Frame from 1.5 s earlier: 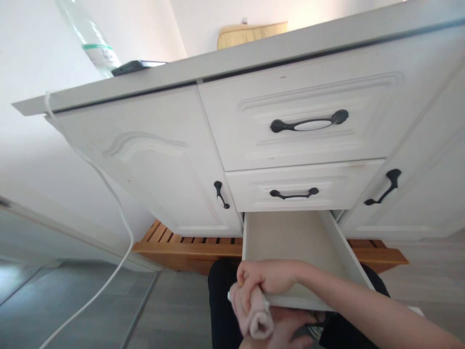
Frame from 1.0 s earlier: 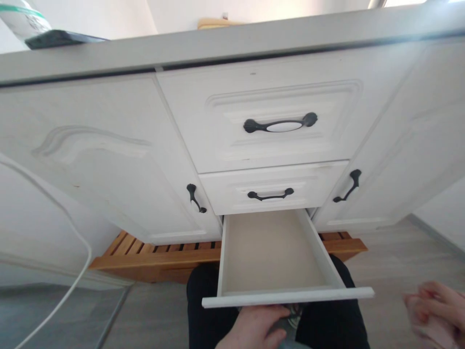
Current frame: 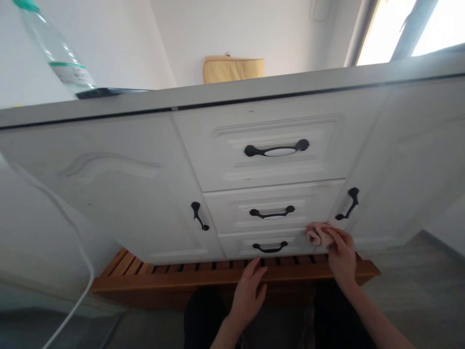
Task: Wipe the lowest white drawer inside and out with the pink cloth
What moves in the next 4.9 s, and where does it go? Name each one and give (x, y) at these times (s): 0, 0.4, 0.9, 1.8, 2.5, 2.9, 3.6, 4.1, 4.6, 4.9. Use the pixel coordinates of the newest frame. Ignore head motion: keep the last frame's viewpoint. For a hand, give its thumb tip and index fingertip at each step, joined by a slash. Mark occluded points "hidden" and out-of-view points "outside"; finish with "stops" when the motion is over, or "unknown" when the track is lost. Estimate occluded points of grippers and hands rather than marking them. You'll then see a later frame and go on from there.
pink cloth: (319, 235) (238, 241) (252, 243) (227, 244) (228, 251) (232, 252) (299, 258) (311, 238) (297, 272) (286, 299)
left hand: (257, 287)/(264, 270) (207, 314)/(206, 298) (208, 312)/(208, 298) (212, 314)/(212, 301) (215, 310)/(213, 301) (216, 307)/(213, 299) (213, 314)/(214, 303) (215, 317)/(218, 306) (218, 320)/(221, 307) (272, 303)/(270, 289)
right hand: (334, 245)/(325, 232) (245, 245)/(232, 239) (250, 248)/(238, 248) (231, 246)/(218, 243) (226, 256)/(216, 254) (223, 266)/(217, 262) (302, 259)/(288, 259) (318, 242)/(306, 236) unknown

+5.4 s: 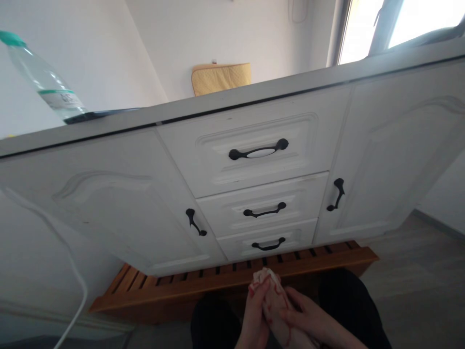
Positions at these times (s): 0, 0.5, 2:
right hand: (281, 313)/(274, 302) (283, 301)/(280, 291) (287, 310)/(276, 288)

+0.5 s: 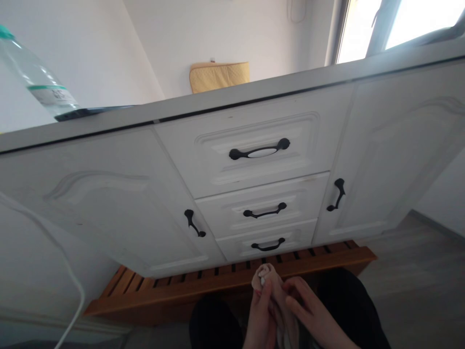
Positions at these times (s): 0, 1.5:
right hand: (284, 303)/(281, 293) (288, 312)/(277, 290)

